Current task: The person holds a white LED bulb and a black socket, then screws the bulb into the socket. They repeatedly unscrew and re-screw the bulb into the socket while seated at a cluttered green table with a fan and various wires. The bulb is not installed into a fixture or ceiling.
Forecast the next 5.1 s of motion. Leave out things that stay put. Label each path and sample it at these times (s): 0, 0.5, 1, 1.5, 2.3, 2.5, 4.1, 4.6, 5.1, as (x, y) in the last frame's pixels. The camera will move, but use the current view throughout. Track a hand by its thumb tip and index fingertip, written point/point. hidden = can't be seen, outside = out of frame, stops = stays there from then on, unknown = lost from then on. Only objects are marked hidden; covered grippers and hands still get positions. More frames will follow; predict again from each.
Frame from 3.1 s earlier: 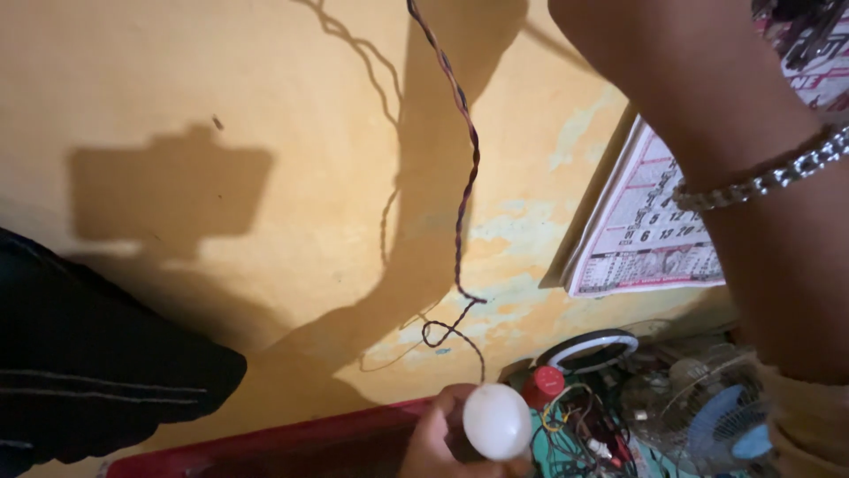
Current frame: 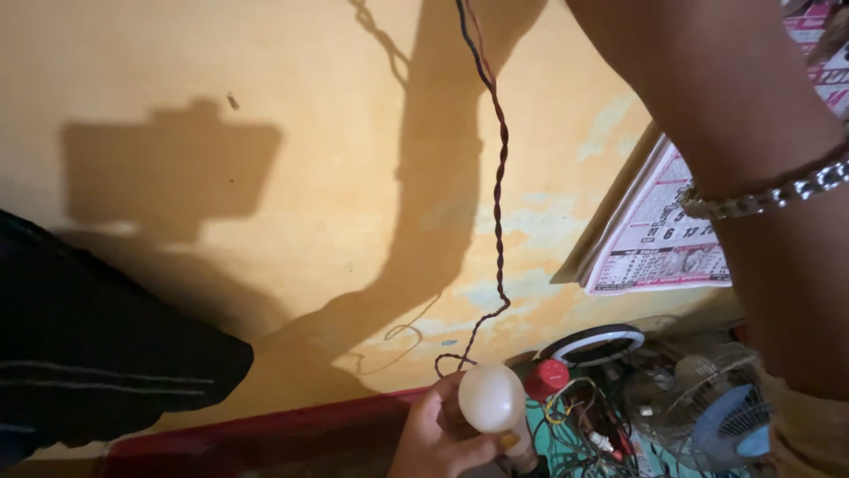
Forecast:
black bulb socket with twisted wire: (500, 252) (493, 244) (475, 244) (479, 240) (482, 233) (484, 232) hidden (514, 246) (742, 374)

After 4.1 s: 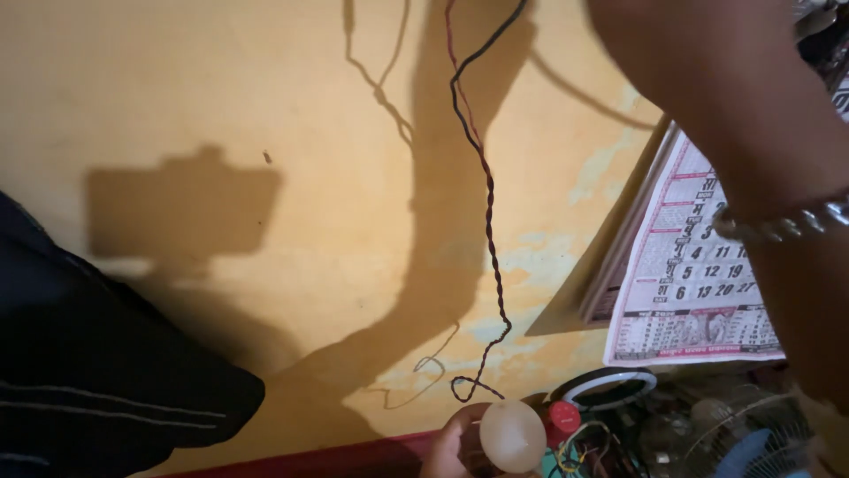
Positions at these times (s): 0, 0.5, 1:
black bulb socket with twisted wire: hidden (535, 266) (725, 377)

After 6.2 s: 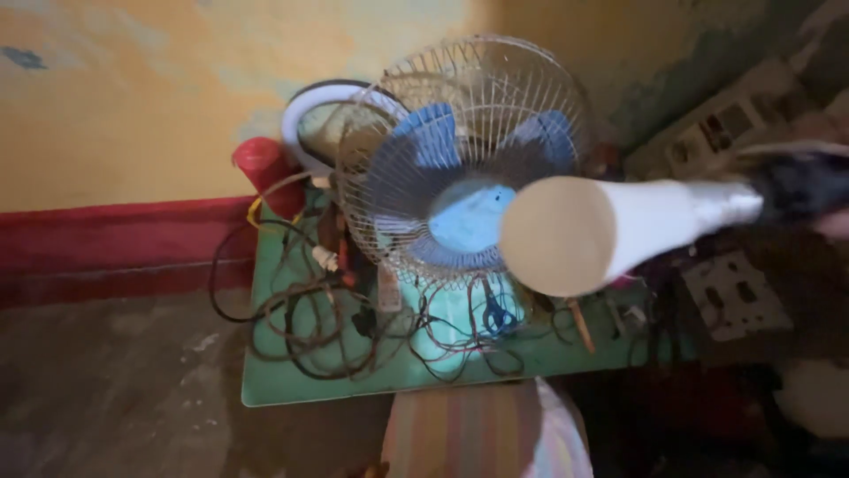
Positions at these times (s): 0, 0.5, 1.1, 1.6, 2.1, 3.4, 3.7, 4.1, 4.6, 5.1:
white LED bulb: hidden (426, 366) (432, 340) (432, 290) (424, 285) (428, 289) (440, 290) (480, 315) (495, 328) (492, 327)
black bulb socket with twisted wire: hidden (491, 343) (502, 341) (505, 324) (492, 327) (470, 332) (470, 338) hidden hidden hidden

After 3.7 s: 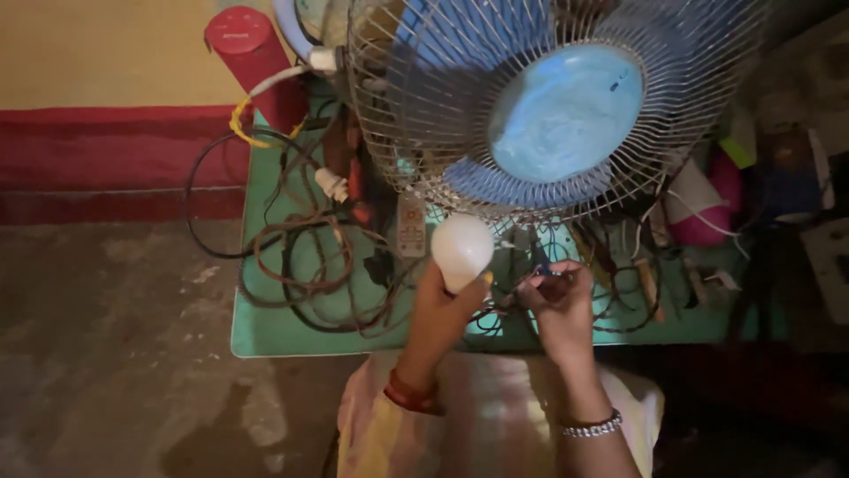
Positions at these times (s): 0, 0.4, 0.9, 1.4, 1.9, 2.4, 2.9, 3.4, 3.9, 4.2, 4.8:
white LED bulb: (462, 248) (510, 284) (527, 302) (524, 300) (505, 269) (494, 255) (475, 270) (422, 255) (412, 267) (411, 264) (381, 260)
black bulb socket with twisted wire: (494, 312) hidden hidden hidden (491, 342) (491, 335) (498, 352) (479, 307) (473, 309) (470, 307) (482, 301)
left hand: (478, 279)/(468, 256) (501, 300)/(486, 274) (520, 321)/(513, 317) (526, 312)/(515, 312) (525, 298)/(525, 292) (512, 275)/(518, 268) (490, 303)/(480, 265) (447, 277)/(433, 251) (415, 257)/(390, 231) (417, 253)/(392, 233) (371, 245)/(352, 231)
right hand: (528, 283)/(547, 271) (549, 264)/(524, 256) (535, 269)/(523, 274) (540, 272)/(524, 273) (549, 285)/(528, 269) (507, 330)/(495, 305) (516, 339)/(489, 313) (480, 331)/(474, 291) (480, 331)/(476, 293) (479, 333)/(479, 297) (484, 324)/(485, 281)

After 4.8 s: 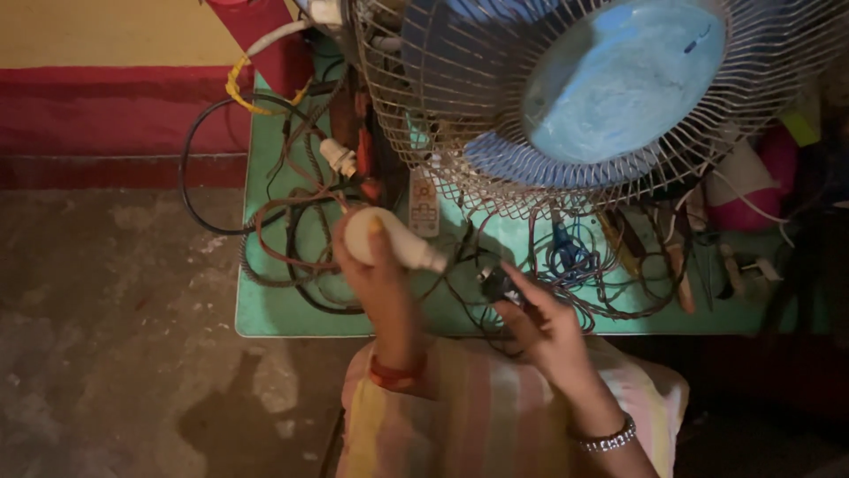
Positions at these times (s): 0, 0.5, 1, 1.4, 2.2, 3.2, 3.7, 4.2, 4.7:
white LED bulb: (391, 240) (387, 236) (386, 235) (450, 249) (538, 279) (560, 288) (563, 283) (576, 285) (560, 279)
black bulb socket with twisted wire: (499, 285) (468, 222) (451, 220) (453, 220) stops
left hand: (381, 225)/(360, 209) (359, 220)/(354, 200) (360, 218)/(356, 201) (449, 256)/(428, 195) (551, 327)/(524, 256) (554, 294)/(549, 292) (558, 290)/(551, 288) (550, 282)/(548, 280) (553, 282)/(544, 278)
right hand: (499, 308)/(502, 263) (460, 239)/(474, 205) (462, 245)/(469, 214) (477, 301)/(474, 266) (532, 284)/(540, 247) (562, 257)/(561, 266) (575, 252)/(565, 253) (584, 237)/(562, 267) (574, 245)/(565, 248)

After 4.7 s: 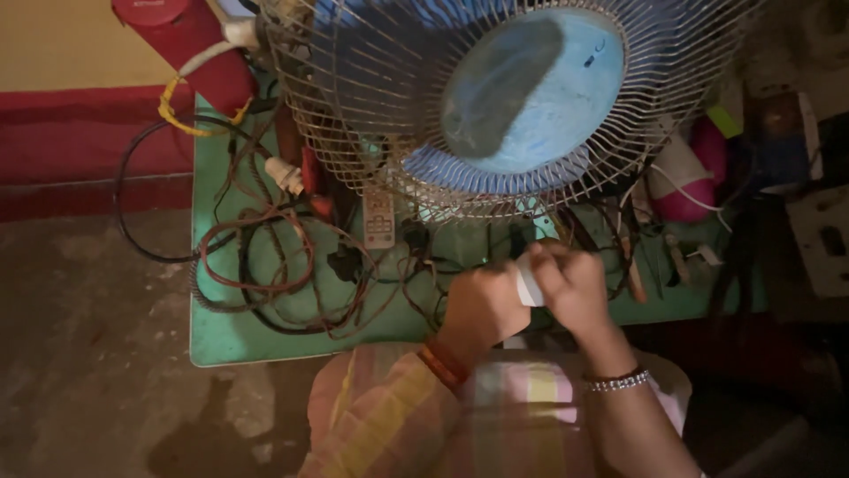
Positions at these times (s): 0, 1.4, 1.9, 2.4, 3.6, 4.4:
white LED bulb: (529, 283) (523, 249) (529, 270) (534, 282) (532, 269) (548, 283)
left hand: (523, 287)/(513, 283) (530, 284)/(521, 242) (506, 276)/(504, 259) (520, 288)/(517, 283) (519, 267)/(512, 263) (494, 280)/(502, 250)
right hand: (540, 249)/(533, 252) (563, 292)/(579, 255) (576, 244)/(549, 244) (528, 244)/(525, 252) (544, 250)/(543, 236) (527, 318)/(576, 274)

